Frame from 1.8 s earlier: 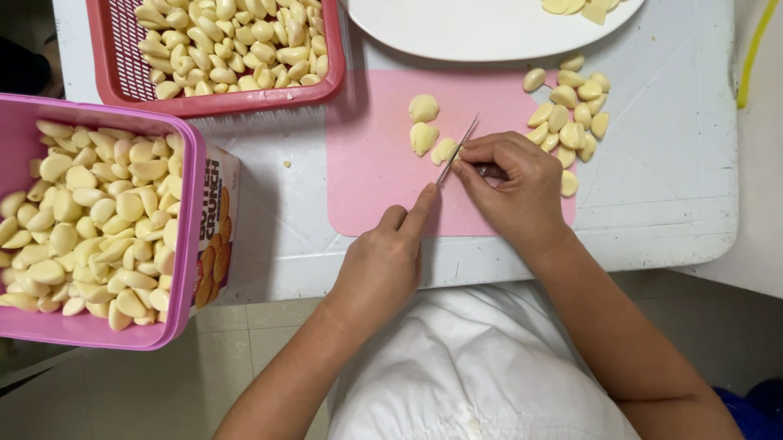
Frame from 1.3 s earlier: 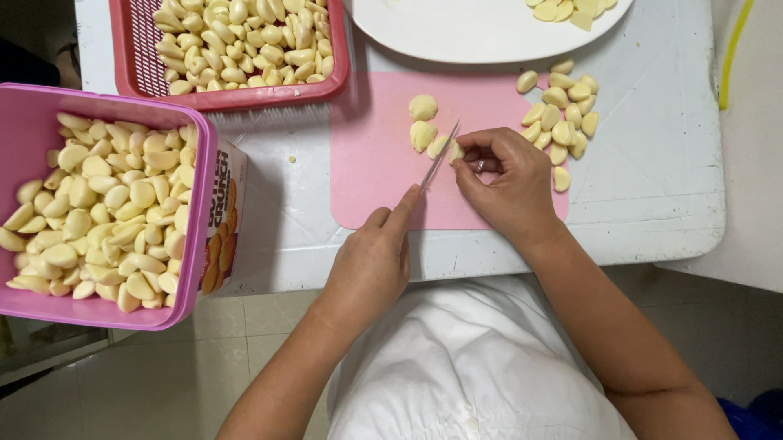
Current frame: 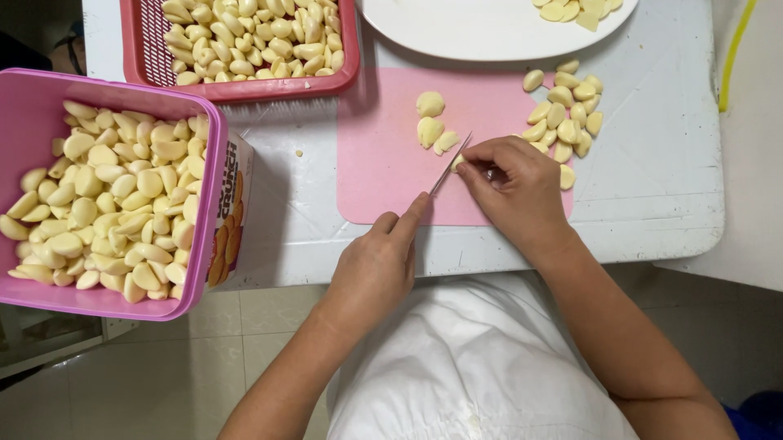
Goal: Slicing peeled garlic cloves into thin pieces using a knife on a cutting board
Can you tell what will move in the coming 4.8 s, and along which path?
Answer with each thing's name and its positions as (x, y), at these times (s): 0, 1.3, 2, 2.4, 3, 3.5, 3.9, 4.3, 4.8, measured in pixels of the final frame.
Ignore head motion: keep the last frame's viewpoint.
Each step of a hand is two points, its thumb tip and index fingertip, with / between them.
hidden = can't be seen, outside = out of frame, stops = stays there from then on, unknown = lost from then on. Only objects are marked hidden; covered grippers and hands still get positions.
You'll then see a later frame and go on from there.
small paring knife: (450, 165) (455, 155) (448, 163) (451, 162) (456, 152) (450, 155) (452, 161) (456, 155) (459, 149)
left hand: (402, 241)/(422, 198) (407, 239)/(431, 191) (400, 243)/(423, 194) (404, 247)/(426, 196) (408, 237)/(432, 188) (404, 237)/(425, 188) (406, 246)/(428, 196) (409, 239)/(433, 190) (408, 235)/(433, 185)

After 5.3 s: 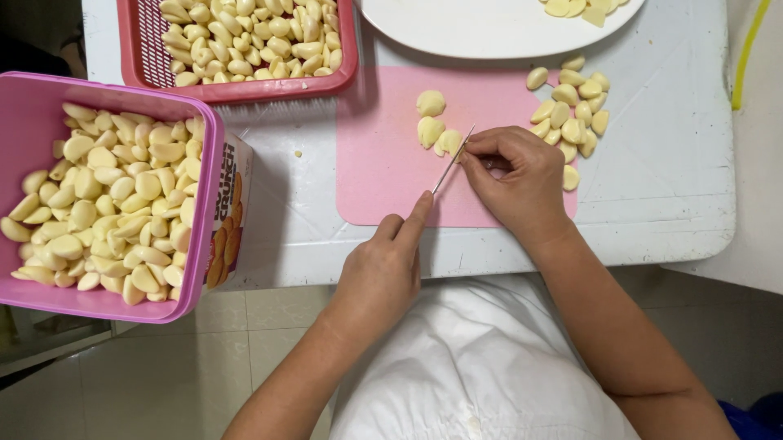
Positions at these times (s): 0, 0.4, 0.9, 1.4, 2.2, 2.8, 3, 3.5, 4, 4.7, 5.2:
small paring knife: (453, 160) (453, 161) (458, 155) (467, 138) (441, 154) (445, 157) (442, 155) (445, 160) (459, 160) stops
peeled garlic clove: (461, 152) (461, 150) (462, 149) (461, 149) (608, 1) hidden hidden hidden hidden hidden hidden
peeled garlic clove: (536, 78) (536, 78) (536, 78) (536, 78) (536, 78) (534, 89) (523, 91) (496, 124) (468, 158) stops
left hand: (406, 248)/(427, 197) (404, 249)/(429, 197) (408, 239)/(432, 188) (418, 221)/(440, 174) (398, 229)/(414, 183) (404, 231)/(417, 189) (402, 229)/(415, 187) (404, 233)/(419, 190) (414, 239)/(432, 195) (417, 251)/(437, 200) (416, 248)/(439, 199)
right hand: (463, 153)/(466, 150) (464, 153)/(468, 149) (462, 152)/(467, 148) (461, 151)/(467, 148) (596, 14)/outside (534, 91)/(536, 82) (524, 96)/(530, 87) (459, 172)/(455, 168) (467, 166)/(474, 149) stops

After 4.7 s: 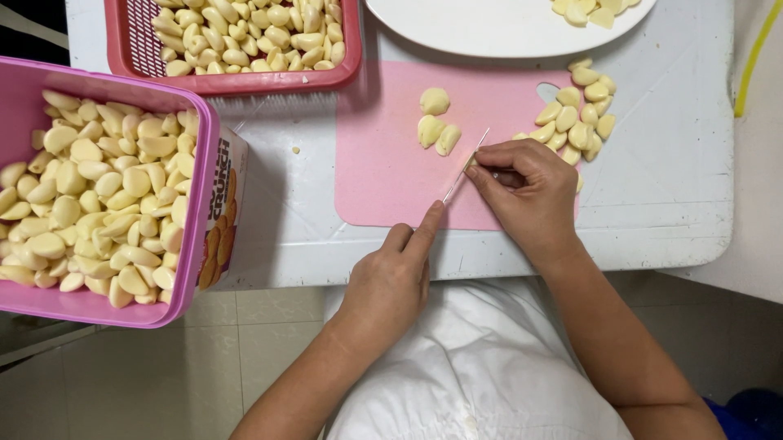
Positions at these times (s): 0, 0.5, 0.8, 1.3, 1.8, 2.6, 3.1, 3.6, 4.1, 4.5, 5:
small paring knife: (465, 169) (466, 166) (466, 164) (460, 158) (465, 168) (470, 154) (467, 163) (466, 168) (470, 159) (473, 154) (462, 167)
left hand: (417, 256)/(439, 205) (416, 253)/(441, 204) (415, 251)/(440, 204) (413, 242)/(434, 193) (414, 257)/(439, 207) (422, 240)/(446, 191) (415, 253)/(441, 204) (411, 258)/(439, 206) (418, 247)/(445, 198) (423, 240)/(448, 190) (403, 249)/(432, 197)

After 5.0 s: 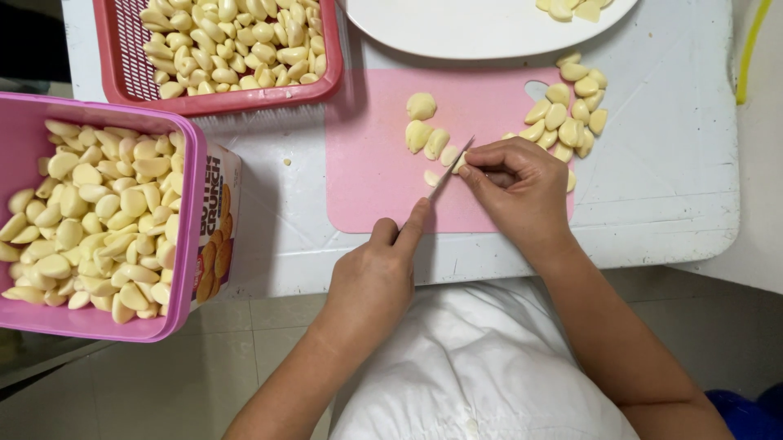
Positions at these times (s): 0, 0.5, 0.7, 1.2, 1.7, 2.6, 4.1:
left hand: (395, 254)/(421, 202) (406, 265)/(428, 211) (406, 263)/(429, 212) (412, 250)/(436, 200) (410, 255)/(432, 203) (409, 261)/(433, 209) (405, 269)/(430, 216)

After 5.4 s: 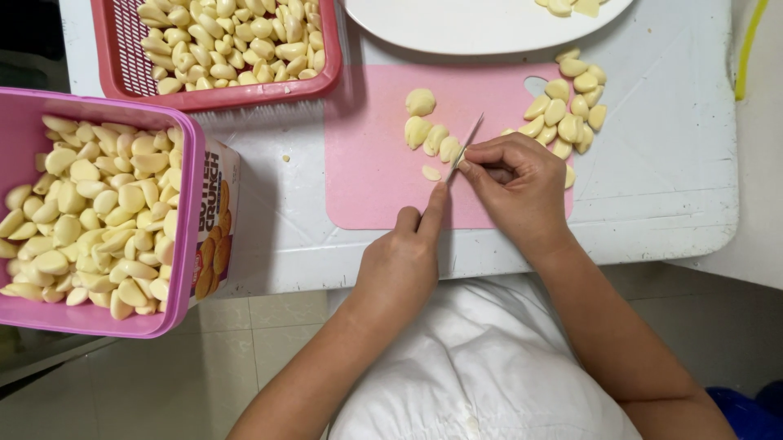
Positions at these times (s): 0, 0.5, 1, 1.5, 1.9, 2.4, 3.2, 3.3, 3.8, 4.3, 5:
small paring knife: (462, 149) (455, 168) (457, 166) (463, 156) (464, 153) (441, 161) (445, 168) (446, 170) (451, 171) (443, 169) (444, 166)
peeled garlic clove: (508, 133) (508, 133) (508, 133) (508, 133) (508, 133) (509, 136) (511, 141) (501, 147) (462, 177) (455, 162) (455, 161)
left hand: (415, 240)/(439, 188) (408, 260)/(430, 209) (409, 258)/(434, 206) (416, 247)/(438, 196) (415, 244)/(438, 190) (389, 239)/(412, 191) (395, 238)/(416, 199) (398, 239)/(418, 200) (405, 245)/(423, 203) (400, 252)/(419, 207) (400, 252)/(420, 205)
right hand: (459, 163)/(470, 152) (460, 163)/(470, 156) (462, 163)/(470, 156) (461, 163)/(471, 154) (462, 162)/(468, 147) (465, 170)/(469, 153) (515, 147)/(513, 130) (507, 157)/(503, 139) (462, 183)/(461, 173) (458, 169)/(464, 149) (455, 168)/(462, 150)

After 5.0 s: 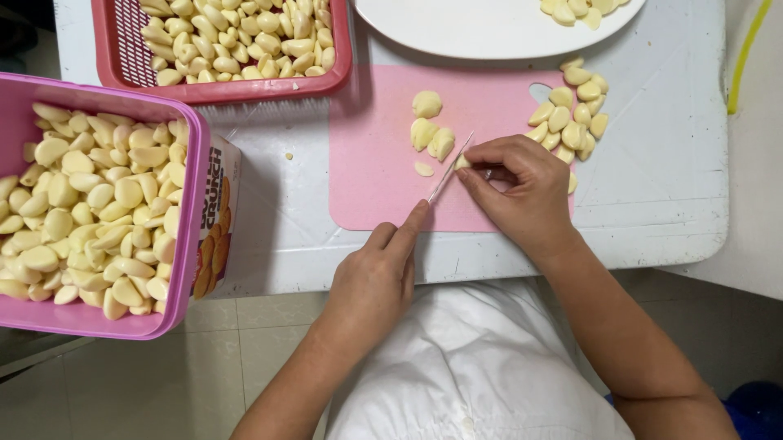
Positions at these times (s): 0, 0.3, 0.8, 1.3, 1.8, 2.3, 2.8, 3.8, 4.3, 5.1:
small paring knife: (450, 167) (454, 169) (456, 167) (461, 156) (447, 163) (452, 173) (460, 159) (453, 173) (441, 169) (435, 168)
peeled garlic clove: (462, 163) (462, 163) (463, 163) (463, 162) (462, 161) (463, 165) (463, 161) (465, 162) (465, 163) (478, 168)
left hand: (404, 253)/(424, 206) (406, 257)/(427, 210) (407, 255)/(430, 206) (414, 239)/(435, 194) (402, 247)/(423, 199) (403, 261)/(428, 213) (410, 246)/(433, 198) (405, 262)/(427, 213) (402, 256)/(419, 209) (396, 256)/(413, 210)
right hand: (460, 170)/(468, 152) (461, 169)/(466, 153) (463, 167)/(468, 151) (461, 167)/(467, 151) (464, 168)/(471, 155) (462, 170)/(469, 156) (463, 168)/(470, 155) (462, 170)/(472, 156) (461, 177)/(469, 157) (482, 167)/(471, 162)

